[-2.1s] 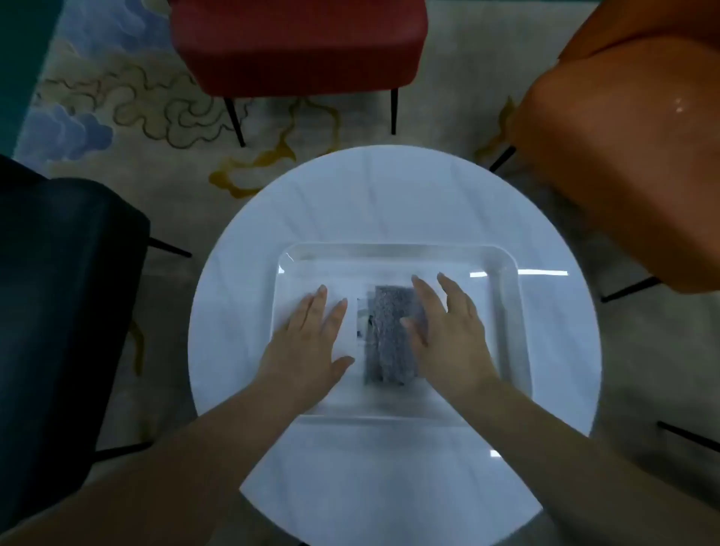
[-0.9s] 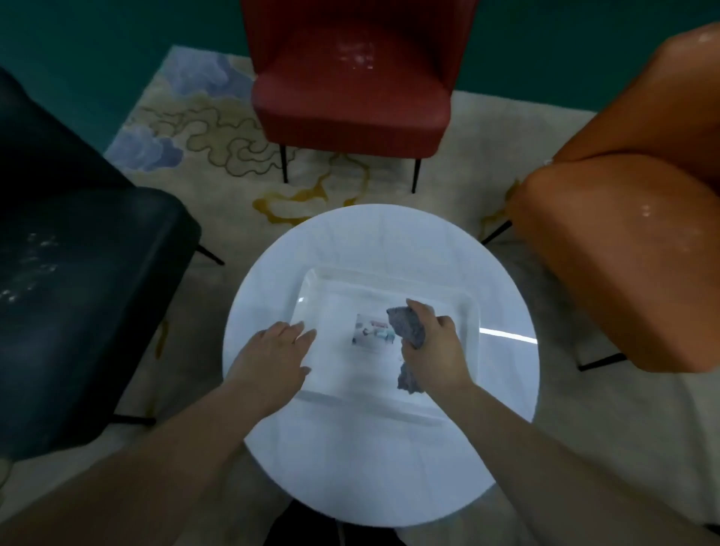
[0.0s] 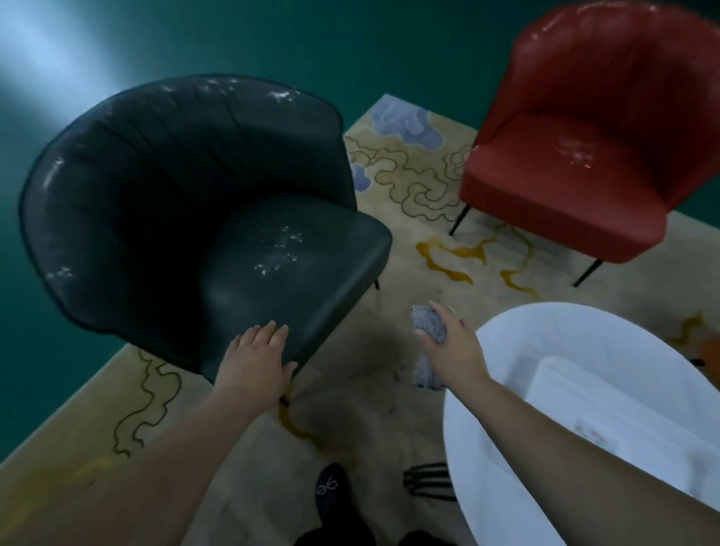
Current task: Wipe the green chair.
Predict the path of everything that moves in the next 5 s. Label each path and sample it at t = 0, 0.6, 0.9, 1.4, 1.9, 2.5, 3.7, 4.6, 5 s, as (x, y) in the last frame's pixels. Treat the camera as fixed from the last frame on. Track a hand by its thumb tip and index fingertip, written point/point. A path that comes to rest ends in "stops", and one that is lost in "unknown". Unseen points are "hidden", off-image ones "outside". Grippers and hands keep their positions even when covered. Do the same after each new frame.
gray cloth: (429, 341) (323, 221) (310, 193) (289, 212) (288, 228) (288, 225) (279, 224) (272, 255) (262, 260)
left hand: (298, 356)/(284, 317) (238, 277)/(213, 257) (242, 254)/(214, 245) (261, 270)/(225, 257) (275, 288)/(237, 270) (278, 285)/(239, 270) (277, 284)/(238, 269) (272, 289)/(236, 274) (268, 291)/(231, 277)
right hand: (419, 324)/(432, 297) (315, 218)/(317, 194) (302, 197)/(301, 176) (285, 215)/(280, 197) (295, 235)/(284, 221) (288, 232)/(281, 218) (276, 227)/(274, 224) (267, 258)/(271, 258) unknown

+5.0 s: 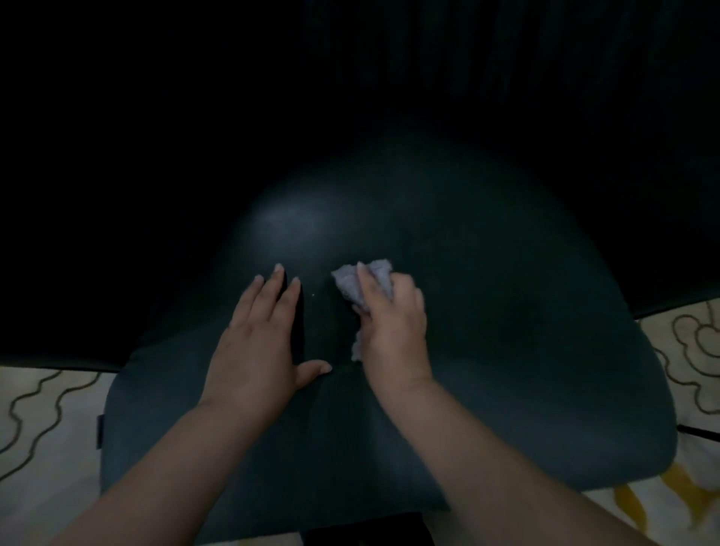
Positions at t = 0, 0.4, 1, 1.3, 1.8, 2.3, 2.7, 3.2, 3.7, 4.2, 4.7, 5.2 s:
gray cloth: (378, 286) (351, 277) (353, 291) (385, 247) (438, 240) (455, 241) (469, 302) (557, 290) (543, 339) (504, 167) outside outside
left hand: (333, 361)/(294, 268) (309, 365)/(261, 276) (290, 374)/(241, 288) (292, 365)/(242, 278) (323, 334)/(278, 249) (366, 334)/(331, 241) (434, 368)/(409, 267) (467, 375)/(462, 273) (442, 343)/(437, 259) (225, 226)/(214, 78) unknown

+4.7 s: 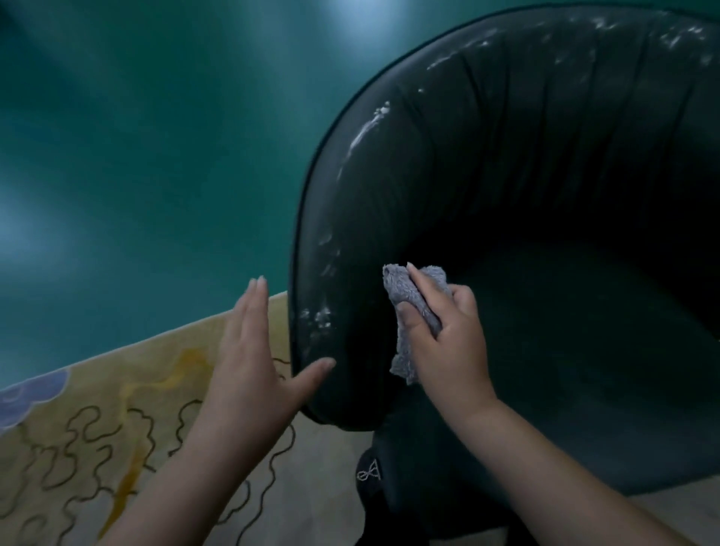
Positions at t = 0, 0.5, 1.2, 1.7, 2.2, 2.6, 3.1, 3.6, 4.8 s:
gray cloth: (412, 306) (310, 309) (323, 342) (333, 298) (327, 225) (295, 212) (317, 186) (346, 169) (385, 108)
left hand: (335, 365)/(263, 275) (325, 404)/(305, 321) (326, 399)/(292, 303) (323, 362)/(291, 278) (328, 320)/(293, 254) (316, 303)/(306, 259) (310, 294)/(314, 259) (320, 209)/(312, 153) (344, 128)/(369, 67)
right hand: (403, 304)/(410, 264) (302, 324)/(294, 286) (314, 358)/(299, 328) (322, 306)/(316, 270) (318, 235)/(310, 206) (281, 224)/(278, 208) (301, 197)/(306, 170) (330, 177)/(334, 151) (375, 99)/(401, 85)

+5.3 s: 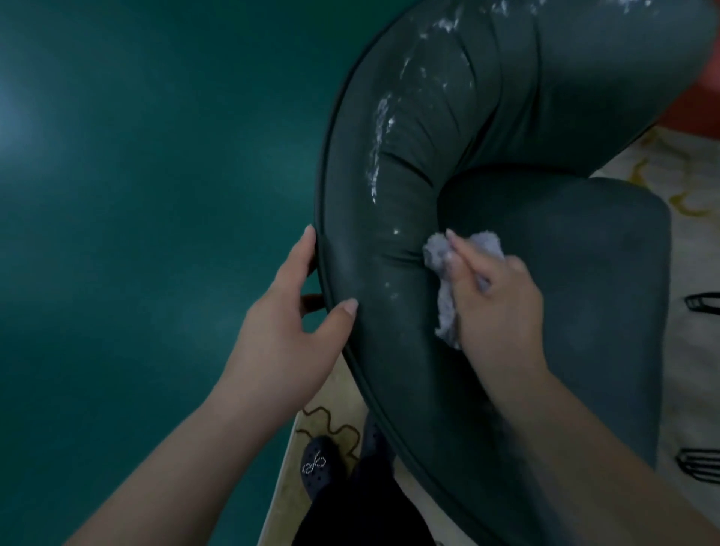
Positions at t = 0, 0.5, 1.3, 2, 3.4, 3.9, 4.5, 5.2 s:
gray cloth: (456, 270) (421, 259) (418, 218) (429, 182) (444, 159) (440, 140) (422, 99) (423, 140)
left hand: (357, 309)/(316, 221) (347, 284)/(317, 211) (336, 248)/(314, 199) (343, 215)/(325, 138) (328, 169)/(350, 73) (332, 152)/(355, 62) (337, 145)/(362, 65) (352, 114)/(366, 40)
right hand: (455, 251)/(451, 223) (409, 253)/(406, 216) (405, 216)/(409, 184) (426, 157)/(425, 133) (449, 128)/(459, 116) (446, 112)/(447, 99) (428, 65)/(432, 64) (428, 113)/(454, 96)

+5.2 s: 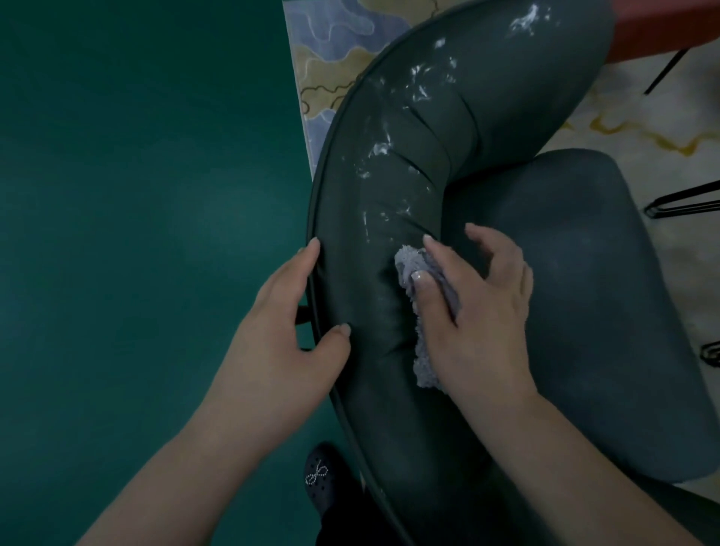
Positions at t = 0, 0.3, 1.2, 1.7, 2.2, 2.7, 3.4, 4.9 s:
gray cloth: (425, 301) (416, 294) (446, 243) (388, 204) (411, 204) (423, 185) (413, 137) (386, 148)
left hand: (345, 327)/(319, 231) (351, 324)/(321, 231) (382, 311)/(331, 202) (378, 297)/(331, 186) (353, 257)/(325, 146) (344, 231)/(344, 124) (359, 176)/(352, 87) (351, 196)/(345, 85)
right hand: (420, 275)/(433, 233) (416, 283)/(422, 236) (425, 218)/(428, 196) (365, 207)/(368, 169) (384, 205)/(388, 185) (402, 181)/(403, 163) (392, 140)/(396, 122) (364, 155)/(362, 144)

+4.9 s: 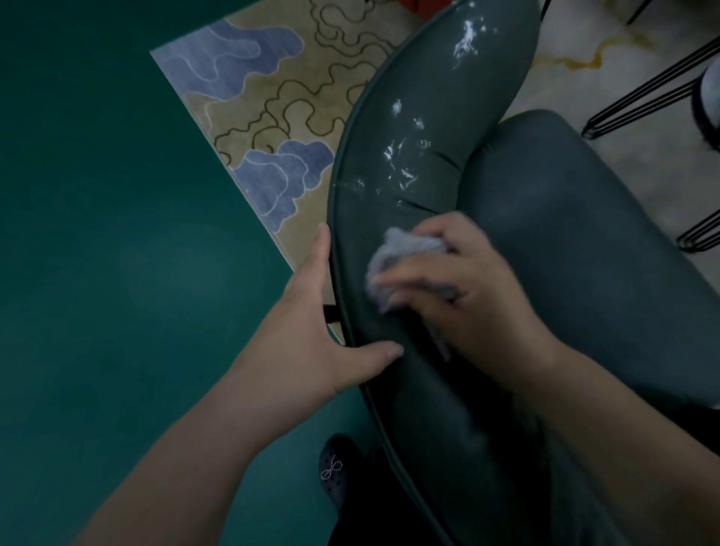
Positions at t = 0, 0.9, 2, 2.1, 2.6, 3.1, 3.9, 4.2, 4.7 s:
gray cloth: (407, 269) (431, 151) (475, 144) (434, 84) (420, 97) (491, 133) (498, 57) (511, 54) outside
left hand: (403, 353)/(328, 213) (403, 278)/(367, 170) (391, 162)/(374, 72) (394, 163)/(391, 84) (401, 136)/(398, 64) (405, 110)/(402, 37) (425, 65)/outside (429, 58)/outside (438, 66)/(455, 21)
right hand: (385, 286)/(377, 274) (412, 159)/(406, 140) (460, 131)/(466, 113) (415, 81)/(418, 59) (402, 96)/(402, 81) (469, 134)/(472, 113) (502, 49)/(517, 16) (501, 48)/(516, 20) outside

